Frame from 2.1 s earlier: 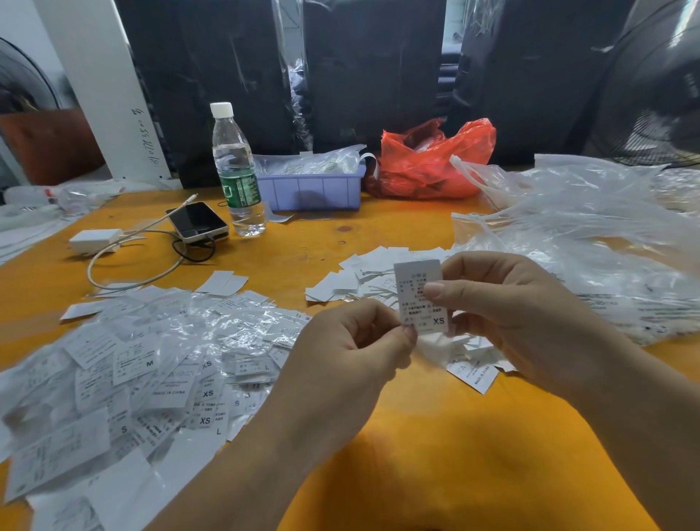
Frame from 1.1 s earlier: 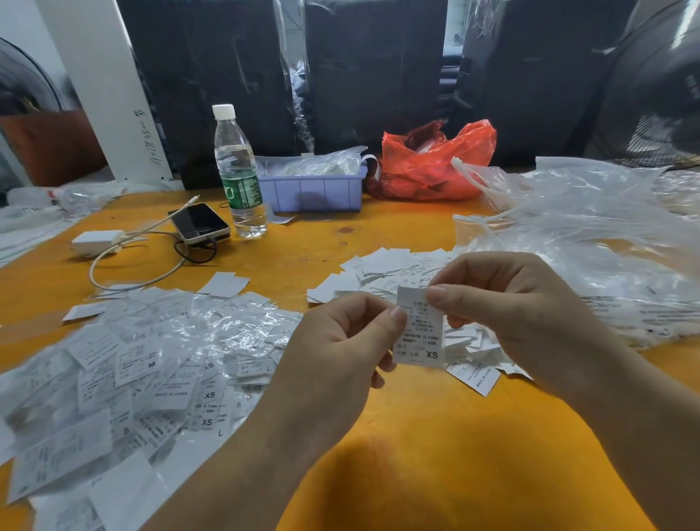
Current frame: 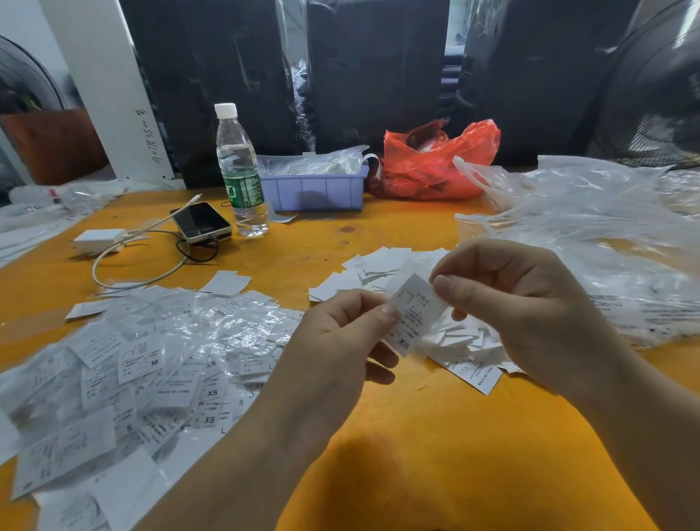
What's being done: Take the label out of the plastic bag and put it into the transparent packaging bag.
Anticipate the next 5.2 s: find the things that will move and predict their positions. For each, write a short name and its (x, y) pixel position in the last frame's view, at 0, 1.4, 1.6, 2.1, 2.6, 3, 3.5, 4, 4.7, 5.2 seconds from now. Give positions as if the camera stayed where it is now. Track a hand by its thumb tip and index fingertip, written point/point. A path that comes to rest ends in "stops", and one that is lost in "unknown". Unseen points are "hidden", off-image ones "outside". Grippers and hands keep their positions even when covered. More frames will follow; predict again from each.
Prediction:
white XS size label: (413, 313) (312, 336) hidden hidden hidden hidden hidden hidden (253, 355) (253, 355)
small transparent packaging bag: (416, 313) (314, 336) hidden hidden hidden hidden hidden hidden (253, 353) (253, 353)
small transparent packaging bag: hidden hidden hidden hidden hidden hidden (556, 267) (463, 272) (393, 312) (390, 311)
left hand: (394, 305)/(411, 324) (306, 314)/(289, 324) (437, 311)/(418, 320) (570, 271)/(574, 276) (544, 290)/(551, 284) (539, 288)/(549, 284) (546, 259)/(554, 259) (458, 271)/(448, 270) (386, 298)/(379, 329) (385, 310)/(391, 300)
right hand: (440, 282)/(426, 290) (471, 281)/(467, 273) (575, 224)/(550, 211) (581, 292)/(592, 298) (569, 291)/(600, 273) (585, 288)/(587, 277) (564, 249)/(558, 256) (470, 269)/(479, 289) (421, 314)/(414, 290) (418, 312)/(431, 292)

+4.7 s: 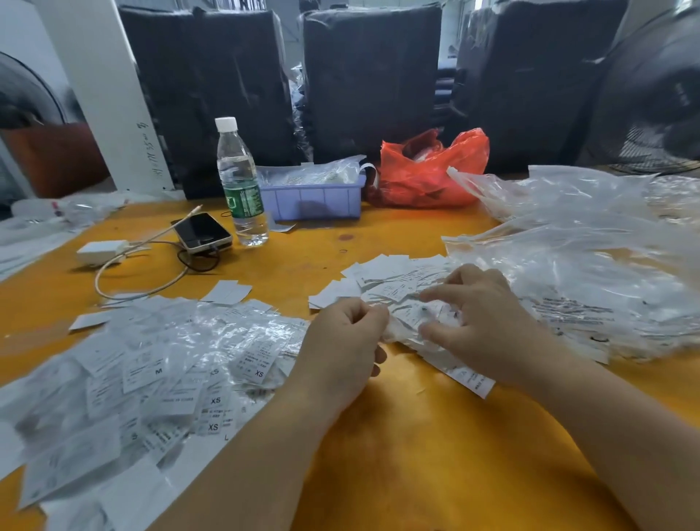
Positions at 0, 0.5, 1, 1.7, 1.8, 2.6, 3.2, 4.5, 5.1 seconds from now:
white printed size label: hidden hidden (415, 309) (415, 337) (414, 337) (431, 356) (416, 280) (423, 281) (447, 270)
small transparent packaging bag: (392, 319) (389, 317) (374, 302) (390, 283) (392, 280) (401, 319) (380, 302) stops
left hand: (384, 304)/(378, 335) (384, 317)/(389, 306) (381, 303)/(369, 282) (398, 301)/(381, 270) (401, 302)/(381, 270) (425, 344)/(417, 306) (390, 299)/(381, 280) (408, 305)/(394, 282) (402, 296)/(392, 280)
right hand: (419, 319)/(411, 297) (415, 317)/(428, 298) (431, 316)/(436, 318) (401, 315)/(394, 324) (401, 315)/(401, 326) (414, 344)/(431, 361) (431, 301)/(422, 250) (418, 309)/(413, 298) (448, 283)/(429, 277)

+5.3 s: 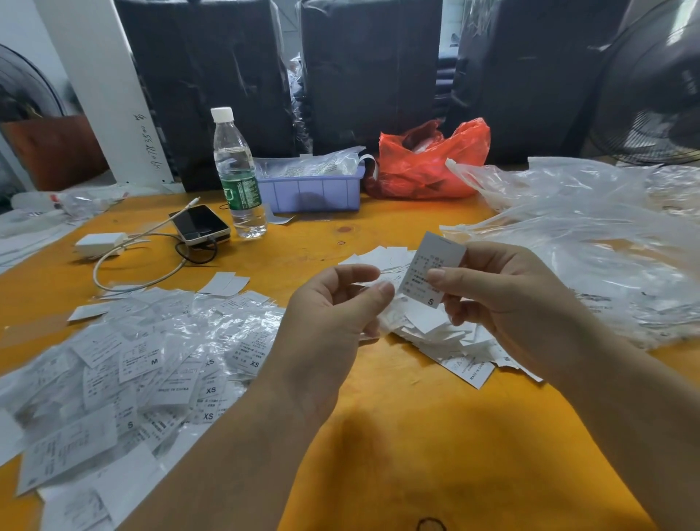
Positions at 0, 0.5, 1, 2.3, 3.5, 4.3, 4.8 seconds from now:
white printed size label: (431, 269) (421, 280) (412, 283) (409, 301) (399, 288) (392, 294) (389, 290)
small transparent packaging bag: (377, 298) (375, 300) (376, 300) (377, 297) (361, 277) (366, 278) (382, 287)
left hand: (392, 282)/(385, 269) (398, 287)/(390, 274) (410, 305)/(395, 275) (410, 309)/(385, 267) (394, 299)/(353, 247) (384, 283)/(352, 251) (393, 295)/(364, 245)
right hand: (433, 280)/(413, 274) (416, 289)/(401, 288) (410, 292)/(400, 296) (416, 312)/(413, 322) (400, 313)/(399, 327) (410, 300)/(414, 314) (410, 293)/(413, 311)

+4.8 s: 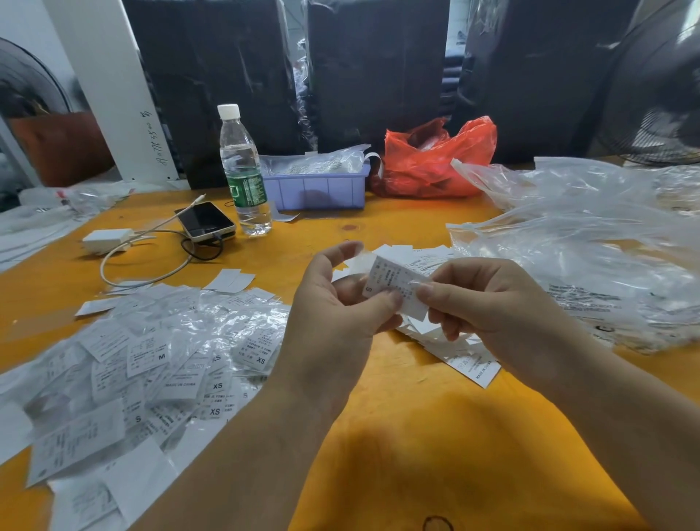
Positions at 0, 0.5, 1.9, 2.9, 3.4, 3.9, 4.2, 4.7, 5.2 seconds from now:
white printed size label: (396, 288) (402, 294) hidden (293, 347) (293, 347) (293, 347) hidden hidden hidden
small transparent packaging bag: (388, 285) (400, 294) hidden (299, 343) (299, 343) (299, 343) hidden hidden hidden
white XS size label: hidden hidden hidden hidden hidden (435, 327) (429, 335) (408, 302) (415, 288)
small transparent packaging bag: hidden hidden hidden hidden hidden (562, 223) (489, 237) (419, 278) (422, 258)
left hand: (400, 293)/(372, 243) (416, 296)/(393, 256) (335, 304)/(324, 271) (479, 304)/(509, 278) (437, 306)/(453, 288) (439, 313)/(468, 296) (436, 302)/(449, 277) (401, 259)/(392, 240) (397, 249)/(374, 240)
right hand: (418, 291)/(420, 309) (424, 294)/(424, 304) (550, 266)/(535, 273) (578, 292)/(578, 291) (576, 287)/(579, 290) (596, 236)/(583, 234) (507, 253)/(506, 246) (426, 307)/(460, 299) (424, 308)/(444, 290)

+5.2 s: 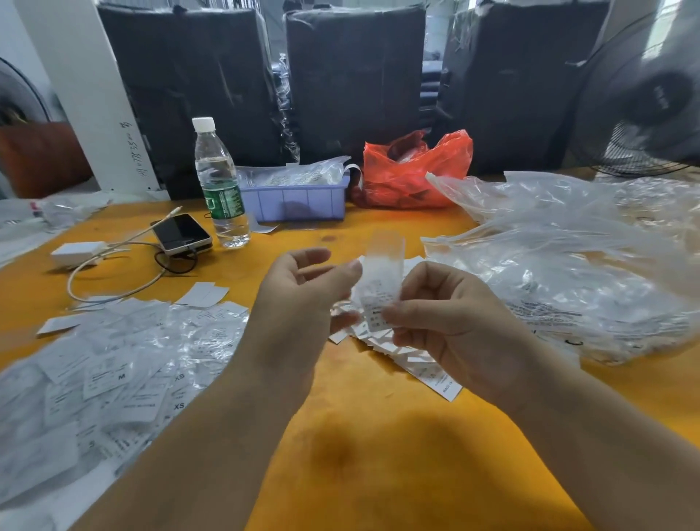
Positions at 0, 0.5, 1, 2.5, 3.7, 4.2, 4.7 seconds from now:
white XS size label: (377, 303) (352, 331) (314, 301) (341, 312) (370, 305) (383, 298) (395, 284)
small transparent packaging bag: (382, 274) (368, 306) (385, 312) (383, 400) (381, 358) (383, 357) (361, 372)
left hand: (360, 264)/(339, 254) (368, 317)/(370, 323) (342, 307)/(343, 294) (373, 331)/(366, 316) (367, 323)/(361, 349) (378, 329)/(381, 347) (384, 346)/(368, 359)
right hand: (383, 324)/(405, 305) (369, 316)/(363, 313) (388, 310)/(394, 314) (372, 381)/(368, 387) (375, 339)/(364, 353) (381, 307)/(359, 314) (381, 307)/(371, 296)

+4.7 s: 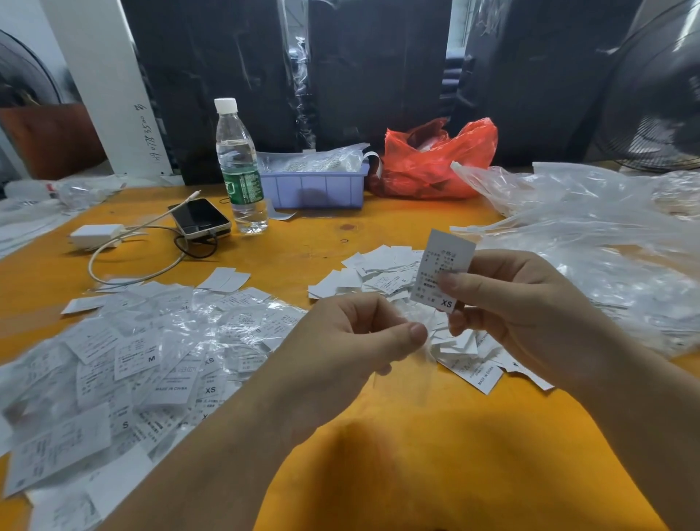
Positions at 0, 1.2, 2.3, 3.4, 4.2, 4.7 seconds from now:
white XS size label: (443, 270) (446, 288) (447, 278) (436, 278) (446, 261) (440, 266)
small transparent packaging bag: (407, 361) (437, 356) (425, 343) (362, 294) (371, 271) (375, 275)
left hand: (433, 334)/(413, 348) (458, 375)/(430, 376) (422, 328)/(419, 343) (357, 266)/(360, 278) (354, 270)/(359, 272) (366, 277)/(368, 275)
right hand: (429, 294)/(414, 283) (445, 294)/(422, 300) (446, 294)/(427, 296) (426, 299)/(408, 289) (441, 282)/(425, 282) (435, 290)/(415, 289)

